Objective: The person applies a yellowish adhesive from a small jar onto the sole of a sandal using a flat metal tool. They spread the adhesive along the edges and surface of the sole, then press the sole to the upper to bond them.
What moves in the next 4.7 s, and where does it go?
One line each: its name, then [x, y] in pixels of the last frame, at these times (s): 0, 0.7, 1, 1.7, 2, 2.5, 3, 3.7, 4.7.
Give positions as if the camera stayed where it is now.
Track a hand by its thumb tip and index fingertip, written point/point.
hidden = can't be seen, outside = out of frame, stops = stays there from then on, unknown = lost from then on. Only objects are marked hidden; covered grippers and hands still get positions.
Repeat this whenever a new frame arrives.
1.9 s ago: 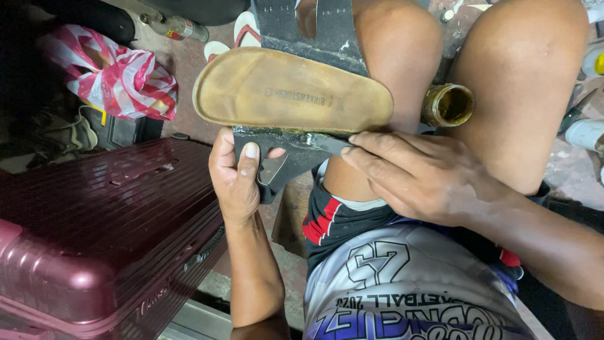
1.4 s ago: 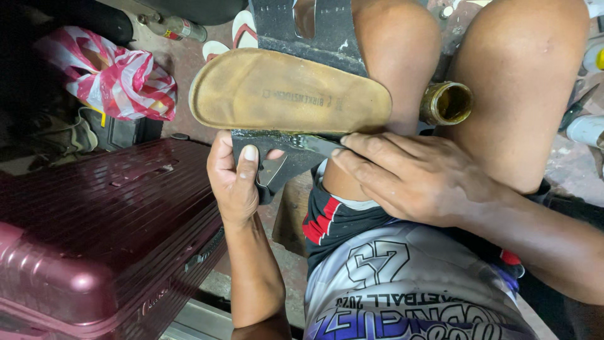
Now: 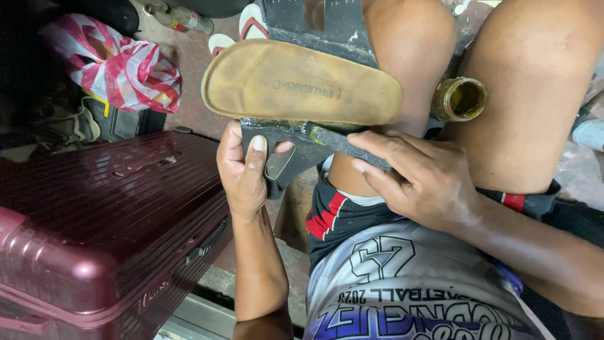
tan sandal with black straps: [302, 87] [302, 87] [301, 87] [285, 95] [288, 89] [297, 85] stops
flat dark glue spreader: [349, 147] [354, 154] [360, 155] [456, 117] [493, 101] [434, 124] [371, 147] [387, 141] [348, 146]
left hand: [259, 137]/[264, 130] [258, 135]/[264, 128] [258, 135]/[262, 128] [256, 139]/[256, 118] [256, 138]/[255, 118] [257, 134]/[261, 122] [258, 135]/[262, 125] stops
right hand: [356, 162]/[356, 134] [364, 170]/[365, 142] [379, 175]/[376, 144] [501, 116]/[501, 105] [513, 107]/[507, 93] outside [406, 164]/[386, 144] [415, 163]/[380, 141] [384, 171]/[344, 143]

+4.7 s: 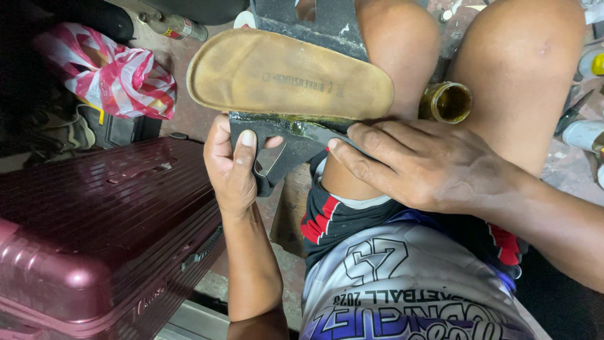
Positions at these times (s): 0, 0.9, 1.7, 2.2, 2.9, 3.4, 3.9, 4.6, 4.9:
flat dark glue spreader: [338, 142] [367, 142] [375, 139] [375, 138] [373, 143] [541, 122] [470, 97] [398, 155] [352, 139]
left hand: [247, 132]/[254, 127] [247, 132]/[252, 127] [246, 131]/[252, 124] [246, 134]/[250, 127] [244, 134]/[249, 124] [245, 134]/[244, 113] [243, 135]/[244, 112] [247, 136]/[251, 129] [248, 137]/[252, 131]
right hand: [375, 166]/[334, 138] [386, 160]/[372, 132] [390, 152]/[379, 128] [389, 152]/[380, 130] [385, 158]/[378, 131] [550, 125]/[559, 103] [492, 95]/[483, 85] [419, 177]/[422, 145] [355, 158]/[355, 127]

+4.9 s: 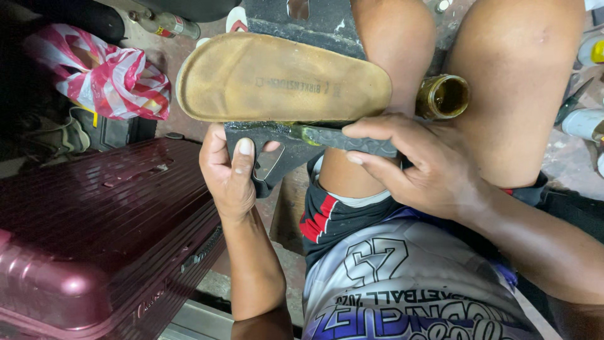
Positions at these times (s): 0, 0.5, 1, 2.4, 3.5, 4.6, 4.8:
flat dark glue spreader: [349, 141] [366, 142] [390, 147] [375, 138] [374, 140] [537, 104] [471, 97]
left hand: [244, 140]/[248, 133] [245, 138]/[247, 131] [243, 136]/[247, 130] [242, 134]/[246, 127] [242, 136]/[245, 122] [242, 136]/[241, 115] [242, 136]/[241, 114]
right hand: [353, 160]/[352, 129] [369, 158]/[371, 132] [402, 161]/[402, 138] [399, 158]/[373, 140] [403, 161]/[375, 145] [553, 127]/[543, 114] [488, 112]/[493, 95]

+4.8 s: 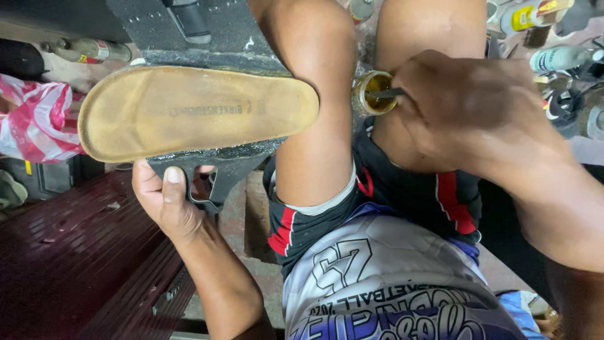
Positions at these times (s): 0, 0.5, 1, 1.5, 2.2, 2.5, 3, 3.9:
tan sandal with black straps: [198, 110] [208, 101] [204, 108] [206, 107] [203, 102] [203, 101] [198, 94] [203, 94]
flat dark glue spreader: [391, 93] [434, 89] [424, 142] [325, 144] [356, 120] [300, 133] [284, 136] [227, 153]
left hand: [170, 169]/[169, 144] [173, 158]/[174, 143] [174, 174]/[174, 154] [175, 173]/[179, 161] [167, 162]/[177, 161] [165, 155]/[175, 159] [175, 162]/[179, 162] [184, 164]/[189, 163]
right hand: [408, 105]/[410, 88] [460, 76]/[443, 76] [450, 140]/[430, 131] [366, 154]/[336, 145] [377, 119]/[380, 98] [333, 131]/[315, 121] [329, 139]/[299, 132] [267, 155]/[236, 151]

